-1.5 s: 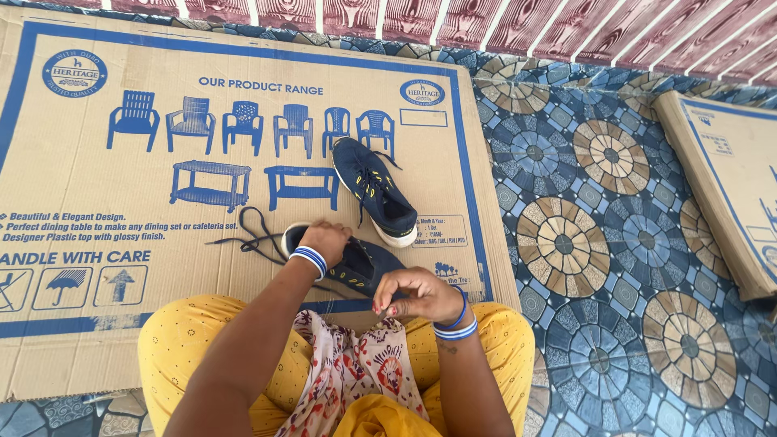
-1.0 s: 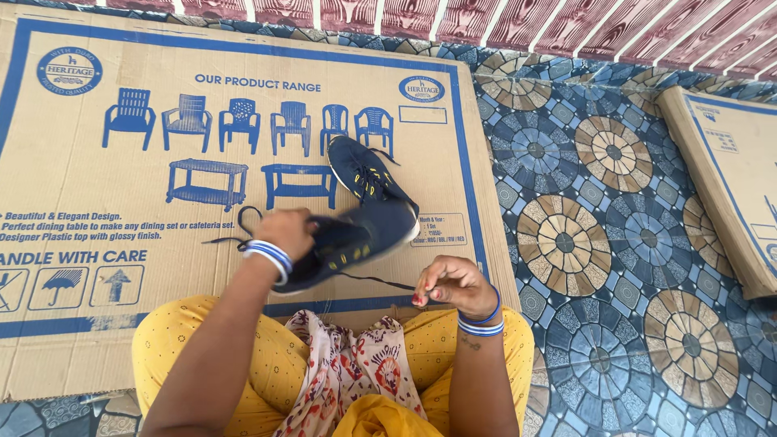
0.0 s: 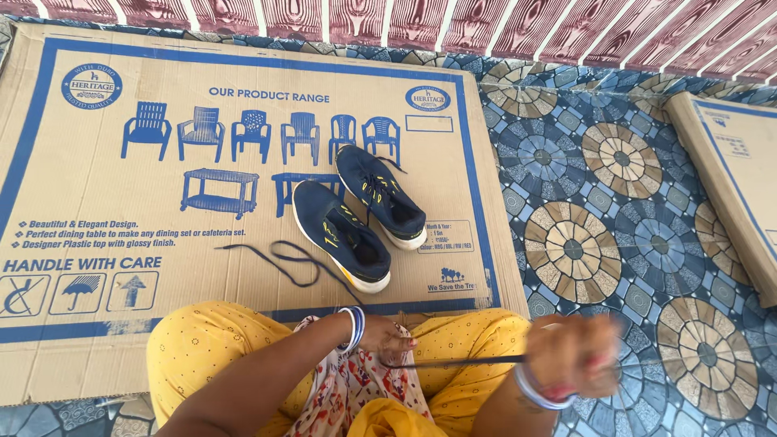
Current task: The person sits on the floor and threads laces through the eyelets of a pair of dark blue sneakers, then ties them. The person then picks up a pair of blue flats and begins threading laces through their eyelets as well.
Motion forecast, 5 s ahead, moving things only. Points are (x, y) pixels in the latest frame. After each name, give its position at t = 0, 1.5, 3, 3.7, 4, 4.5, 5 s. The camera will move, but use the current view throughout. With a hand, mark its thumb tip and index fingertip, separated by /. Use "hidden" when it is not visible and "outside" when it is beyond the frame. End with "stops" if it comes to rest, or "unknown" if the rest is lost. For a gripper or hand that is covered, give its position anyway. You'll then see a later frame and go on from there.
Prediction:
dark blue sneaker: (341, 234) (358, 258) stops
dark blue shoelace: (382, 352) (378, 309) (421, 309) (421, 310) (421, 311) (421, 311) (336, 297)
left hand: (415, 347)/(390, 354) (362, 265)/(350, 253) (356, 270)/(351, 256) (338, 260)/(342, 255) (330, 251)/(334, 250) (341, 260)/(341, 259) (319, 237)/(313, 231)
right hand: (600, 377)/(602, 379) (378, 266)/(379, 263) (362, 264)/(364, 260) stops

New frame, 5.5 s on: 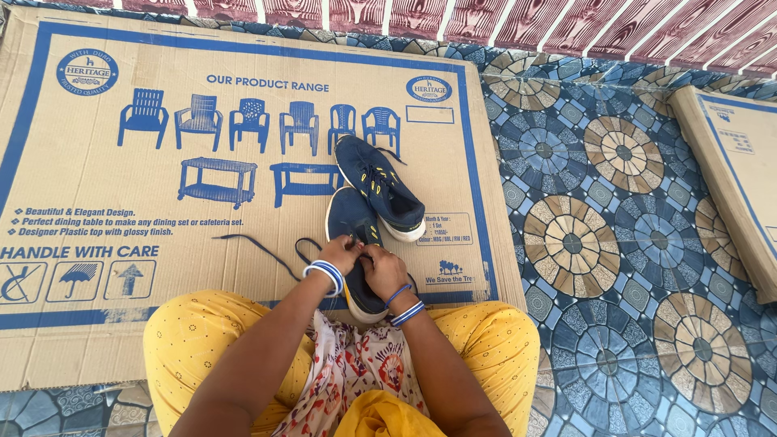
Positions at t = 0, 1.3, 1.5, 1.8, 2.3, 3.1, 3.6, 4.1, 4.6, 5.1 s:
dark blue sneaker: (357, 252) (352, 245) (348, 246) stops
dark blue shoelace: (303, 257) (511, 270) (511, 281) (487, 304) (400, 267) (330, 241) (358, 247) (353, 247) (349, 244) (346, 244)
left hand: (360, 245)/(352, 245) (327, 224)/(325, 226) (325, 222)/(327, 226) (323, 217)/(326, 218) (310, 203)/(313, 206) (192, 172)/(198, 173) (312, 214)/(312, 213) (322, 244)/(323, 246) (265, 221)/(266, 224) (257, 212)/(252, 214)
right hand: (363, 258)/(362, 250) (623, 264)/(633, 281) (664, 277)/(663, 283) (764, 389)/(764, 375) (462, 237)/(483, 231) (325, 287)/(331, 258) (394, 240)/(392, 235) (367, 261)/(365, 242) (371, 260)/(370, 248) (380, 252)/(380, 245)

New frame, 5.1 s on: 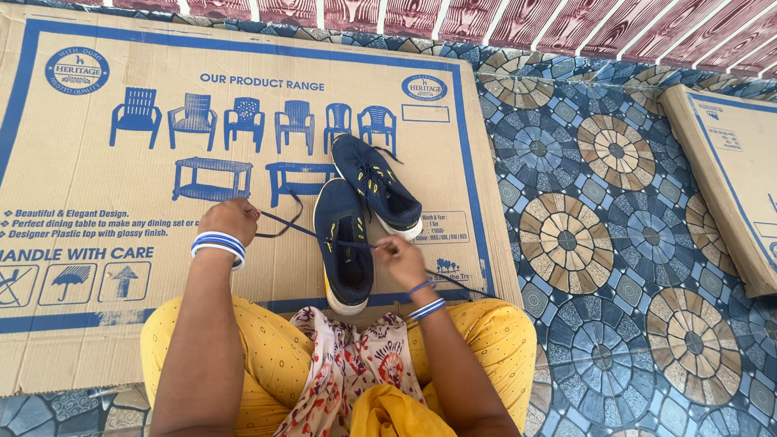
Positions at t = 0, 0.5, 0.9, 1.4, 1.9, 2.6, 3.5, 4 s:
dark blue sneaker: (344, 245) (344, 245) (335, 246) (320, 243) (319, 244) (345, 252) stops
dark blue shoelace: (345, 244) (344, 242) (337, 242) (338, 240) (349, 239) (368, 251) (386, 254) (372, 258)
left hand: (255, 212)/(250, 215) (223, 196)/(217, 200) (173, 174)/(174, 181) (165, 177)/(159, 177) (316, 255)/(290, 254) (338, 270)/(323, 264) (330, 249)/(332, 233) (343, 252)/(348, 244)
right hand: (379, 251)/(379, 244) (491, 228)/(491, 220) (454, 240)/(452, 235) (533, 231)/(536, 227) (535, 234)/(534, 224) (527, 237)/(547, 212) (709, 310)/(701, 288) (602, 284)/(577, 271)

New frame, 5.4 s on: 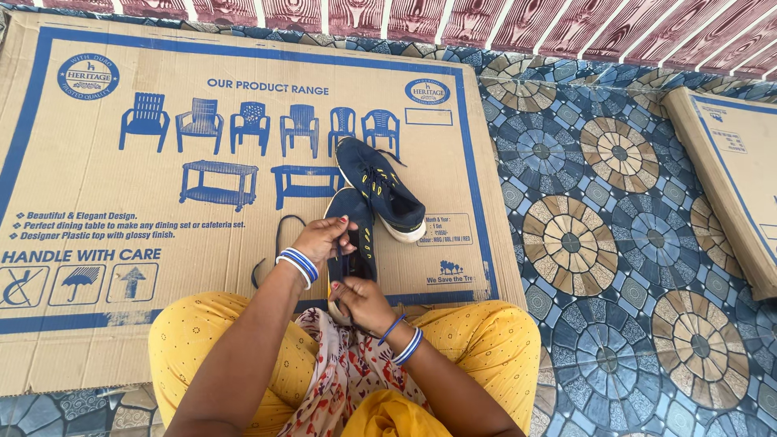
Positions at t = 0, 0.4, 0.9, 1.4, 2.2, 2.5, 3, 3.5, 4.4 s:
dark blue shoelace: (340, 261) (306, 262) (326, 257) (355, 283) (361, 276) (362, 275) (361, 274) (361, 274) (381, 250)
left hand: (346, 220)/(354, 230) (309, 198)/(310, 200) (316, 203)/(316, 201) (353, 249)/(351, 249) (363, 256)/(362, 254) (363, 255)/(363, 254) (361, 252)/(359, 250) (363, 254)/(361, 252) (354, 250)/(349, 248)
right hand: (334, 285)/(333, 302) (309, 347)/(295, 337) (347, 296)/(341, 287) (363, 262)/(372, 253) (377, 255)/(374, 253) (377, 255)/(373, 253) (372, 256)/(370, 254) (373, 253)/(371, 251) (494, 245)/(490, 239)

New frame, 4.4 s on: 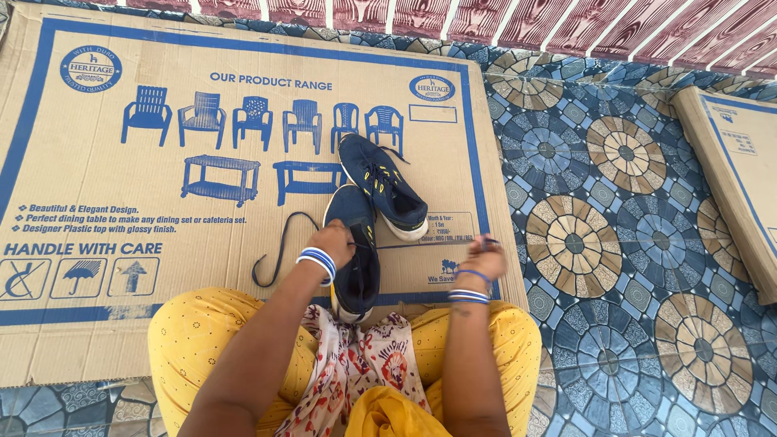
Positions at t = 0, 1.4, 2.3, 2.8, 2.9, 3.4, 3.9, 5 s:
dark blue shoelace: (382, 248) (396, 242) (370, 247) (365, 249) (365, 249) (366, 251) (370, 242) (383, 249)
left hand: (354, 248)/(349, 245) (352, 250)/(356, 241) (293, 240)/(286, 234) (172, 219)/(164, 219) (123, 229)/(125, 226) (249, 199)/(260, 185) (371, 236)/(375, 232) (356, 238)/(343, 221)
right hand: (496, 244)/(492, 238) (435, 239)/(437, 238) (514, 241)/(513, 238) (602, 275)/(603, 271) (622, 291)/(623, 288) (511, 227)/(508, 215) (377, 262)/(368, 261) (423, 238)/(417, 230)

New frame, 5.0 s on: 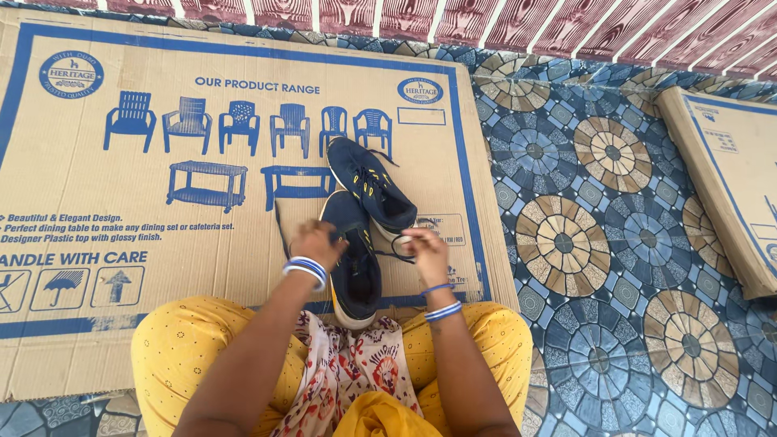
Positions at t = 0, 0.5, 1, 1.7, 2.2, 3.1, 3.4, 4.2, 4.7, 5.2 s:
left hand: (346, 242)/(332, 225) (342, 268)/(346, 245) (341, 257)/(338, 241) (329, 257)/(331, 251) (330, 262)/(347, 255) (361, 258)/(364, 238) (362, 247)/(366, 247) (356, 241)/(351, 243) (361, 251)/(365, 249) (355, 245)/(351, 243)
right hand: (413, 241)/(408, 233) (385, 250)/(387, 248) (385, 250)/(388, 248) (388, 250)/(390, 249) (390, 256)/(379, 251) (390, 254)/(379, 249) (396, 250)/(385, 245) (404, 245)/(394, 236) (362, 257)/(365, 237) (392, 245)/(387, 236)

